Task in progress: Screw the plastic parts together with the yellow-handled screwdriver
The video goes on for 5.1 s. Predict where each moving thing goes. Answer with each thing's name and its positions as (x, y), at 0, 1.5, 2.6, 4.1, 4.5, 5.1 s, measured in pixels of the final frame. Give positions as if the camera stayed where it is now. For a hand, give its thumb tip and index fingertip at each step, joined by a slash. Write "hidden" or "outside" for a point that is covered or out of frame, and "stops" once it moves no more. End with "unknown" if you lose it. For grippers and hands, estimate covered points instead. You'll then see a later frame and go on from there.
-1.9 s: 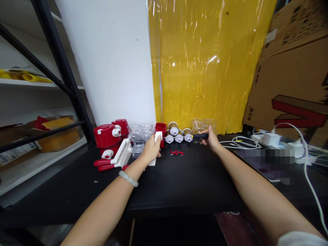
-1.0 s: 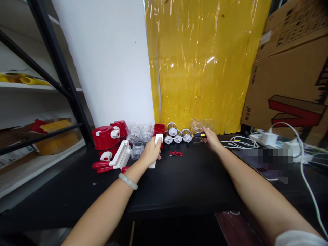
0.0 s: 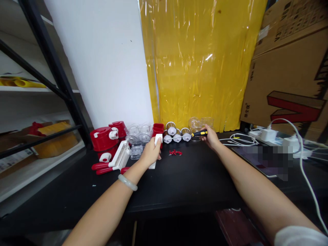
right hand: (203, 124)/(203, 130) (198, 129)/(202, 133) (202, 128)/(203, 132) (203, 128)/(206, 131) (207, 128)/(208, 130) (199, 131)/(202, 135)

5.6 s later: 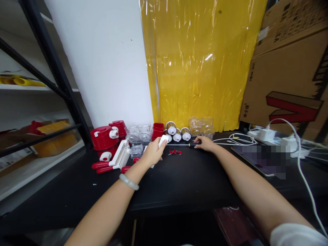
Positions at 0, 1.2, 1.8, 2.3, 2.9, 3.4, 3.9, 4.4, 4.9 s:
white plastic crank arm shell: (160, 146) (163, 140) (162, 139) (163, 139) (160, 141) (164, 143) (164, 143) (163, 140) (164, 138)
left hand: (166, 140)/(165, 145) (167, 146)/(162, 135) (165, 143)/(162, 133) (165, 142)/(163, 134) (162, 147)/(160, 135) (168, 152)/(163, 136) (166, 150)/(161, 136) (166, 146)/(162, 135) (167, 142)/(163, 132)
right hand: (195, 148)/(195, 144) (164, 139)/(165, 144) (164, 137)/(164, 140) (165, 137)/(166, 141) (164, 139)/(164, 147) (166, 140)/(165, 146) (166, 139)/(168, 146) (167, 137)/(169, 147) (168, 134)/(171, 144)

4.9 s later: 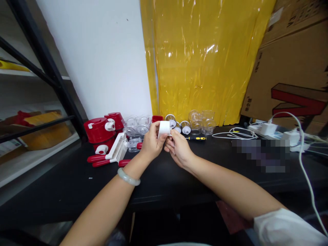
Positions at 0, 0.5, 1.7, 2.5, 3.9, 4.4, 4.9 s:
white plastic crank arm shell: (163, 130) (159, 128) (144, 133) (138, 127) stops
white plastic cover strip: hidden (166, 129) (166, 139) (148, 155) stops
left hand: (167, 134)/(163, 124) (162, 127)/(161, 125) (142, 114)/(149, 124) (144, 121)/(141, 127) (143, 121)/(140, 125) stops
right hand: (169, 126)/(171, 137) (168, 127)/(171, 136) (172, 126)/(175, 129) (151, 148)/(154, 146) (150, 149)/(150, 148) (151, 148)/(151, 148) (151, 150)/(151, 150)

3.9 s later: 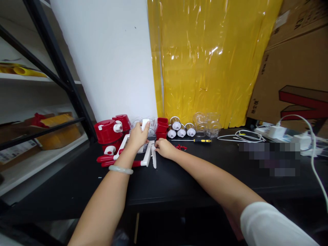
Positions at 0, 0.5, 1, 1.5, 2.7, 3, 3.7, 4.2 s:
white plastic crank arm shell: (145, 128) (144, 127) (144, 127) (144, 127) (152, 137) (159, 145) (170, 137) (169, 139)
white plastic cover strip: (154, 156) (151, 156) (152, 157) (152, 157) (160, 159) stops
left hand: (150, 123)/(147, 126) (149, 123)/(146, 126) (150, 123)/(146, 126) (150, 123)/(146, 126) (154, 125)/(160, 131) (169, 132)/(171, 134) (172, 146)/(172, 139) (169, 148)/(170, 142)
right hand: (155, 150)/(155, 149) (156, 149)/(157, 150) (157, 151)/(157, 151) (156, 154)/(153, 152) (169, 133)/(164, 132) (168, 142)/(164, 139) (175, 135)/(175, 136) (173, 140)/(172, 141)

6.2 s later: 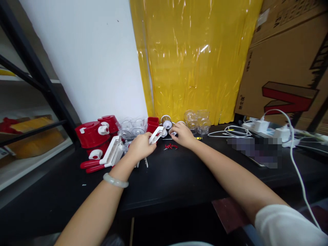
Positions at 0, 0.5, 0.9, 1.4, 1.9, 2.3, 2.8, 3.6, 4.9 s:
white plastic crank arm shell: (156, 135) (157, 137) (159, 137) (162, 140) (165, 142) (165, 142) (167, 145) (153, 133) (141, 142)
left hand: (154, 144)/(153, 139) (154, 145)/(154, 140) (157, 146)/(157, 141) (159, 149)/(160, 142) (163, 150)/(163, 141) (163, 151)/(161, 141) (161, 152)/(164, 132) (152, 140)/(147, 138) (138, 146)/(136, 146)
right hand: (171, 135)/(170, 135) (173, 143)/(171, 143) (166, 141)/(165, 127) (164, 141)/(166, 134) (165, 144)/(165, 139) (165, 147)/(164, 142) (164, 140)/(163, 141) (177, 136)/(172, 134) (149, 163)/(147, 159)

